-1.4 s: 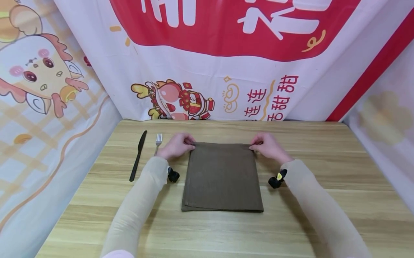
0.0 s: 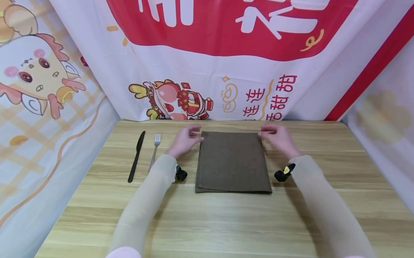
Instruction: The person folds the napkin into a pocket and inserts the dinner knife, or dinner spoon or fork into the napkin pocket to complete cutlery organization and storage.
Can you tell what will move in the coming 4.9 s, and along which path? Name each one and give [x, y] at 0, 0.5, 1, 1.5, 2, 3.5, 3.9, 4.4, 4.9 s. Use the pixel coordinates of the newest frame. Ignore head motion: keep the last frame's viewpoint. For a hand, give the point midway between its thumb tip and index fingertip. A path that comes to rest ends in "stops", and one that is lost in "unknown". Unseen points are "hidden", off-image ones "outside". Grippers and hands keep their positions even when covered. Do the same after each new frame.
left hand: [199, 132] [199, 144] [201, 163] [203, 184] [202, 185] [203, 144] [201, 128] [202, 132] [202, 135]
right hand: [257, 130] [259, 142] [262, 164] [260, 184] [261, 188] [267, 177] [265, 180] [265, 183] [265, 187]

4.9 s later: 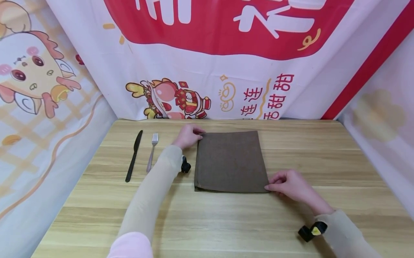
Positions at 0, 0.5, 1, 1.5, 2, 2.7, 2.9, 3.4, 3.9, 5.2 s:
left hand: [200, 134] [196, 138] [191, 150] [190, 162] [190, 172] [193, 182] [192, 183] [189, 179] [188, 177] [236, 166]
right hand: [263, 185] [270, 173] [273, 159] [270, 148] [264, 139] [252, 128] [250, 126] [247, 121] [247, 125] [260, 156]

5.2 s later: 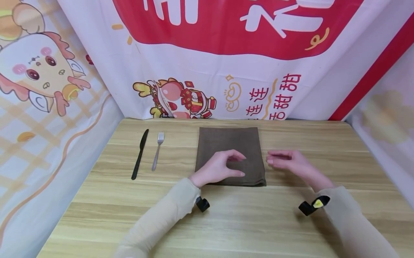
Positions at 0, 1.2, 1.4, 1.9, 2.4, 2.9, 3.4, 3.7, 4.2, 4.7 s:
left hand: [241, 166] [255, 178] [255, 177] [254, 174] [252, 171] [250, 168] [228, 146] [216, 135] [206, 123] [204, 120]
right hand: [265, 156] [261, 179] [259, 180] [259, 179] [257, 177] [260, 181] [262, 180] [261, 179] [262, 181] [262, 184]

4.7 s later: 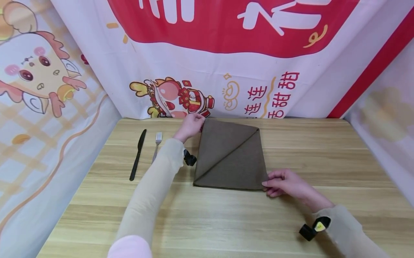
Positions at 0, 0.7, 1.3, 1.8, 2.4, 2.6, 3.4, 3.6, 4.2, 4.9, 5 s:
left hand: [202, 119] [198, 131] [194, 124] [193, 136] [196, 176] [196, 183] [194, 188] [194, 188] [192, 189] [191, 189] [191, 184]
right hand: [261, 183] [264, 184] [277, 163] [276, 142] [265, 129] [260, 127] [256, 132] [255, 131] [255, 132] [257, 130] [257, 129]

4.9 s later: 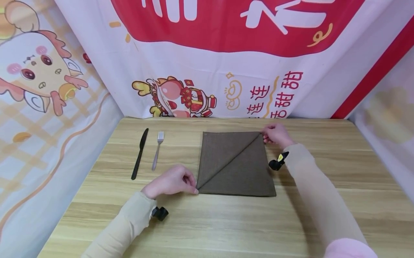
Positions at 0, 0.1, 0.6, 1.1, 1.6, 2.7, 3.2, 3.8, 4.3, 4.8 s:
brown cloth napkin: [235, 163] [235, 163] [235, 163] [235, 163] [235, 163] [234, 162] [234, 162] [237, 163] [239, 162] [209, 156]
left hand: [193, 189] [193, 184] [193, 148] [194, 133] [199, 129] [202, 134] [202, 136] [204, 135] [204, 129] [190, 113]
right hand: [259, 130] [260, 129] [254, 129] [236, 148] [208, 175] [192, 188] [194, 186] [203, 187] [210, 188] [206, 187]

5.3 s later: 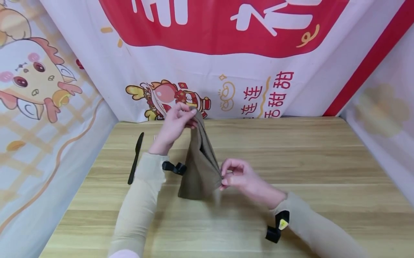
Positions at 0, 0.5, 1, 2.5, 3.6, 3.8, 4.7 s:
brown cloth napkin: [201, 162] [218, 159] [226, 160] stops
left hand: [191, 110] [214, 119] [229, 127] [200, 174] [198, 147] [197, 135] [197, 135]
right hand: [221, 180] [249, 177] [261, 179] [255, 171] [260, 175] [260, 180] [262, 185]

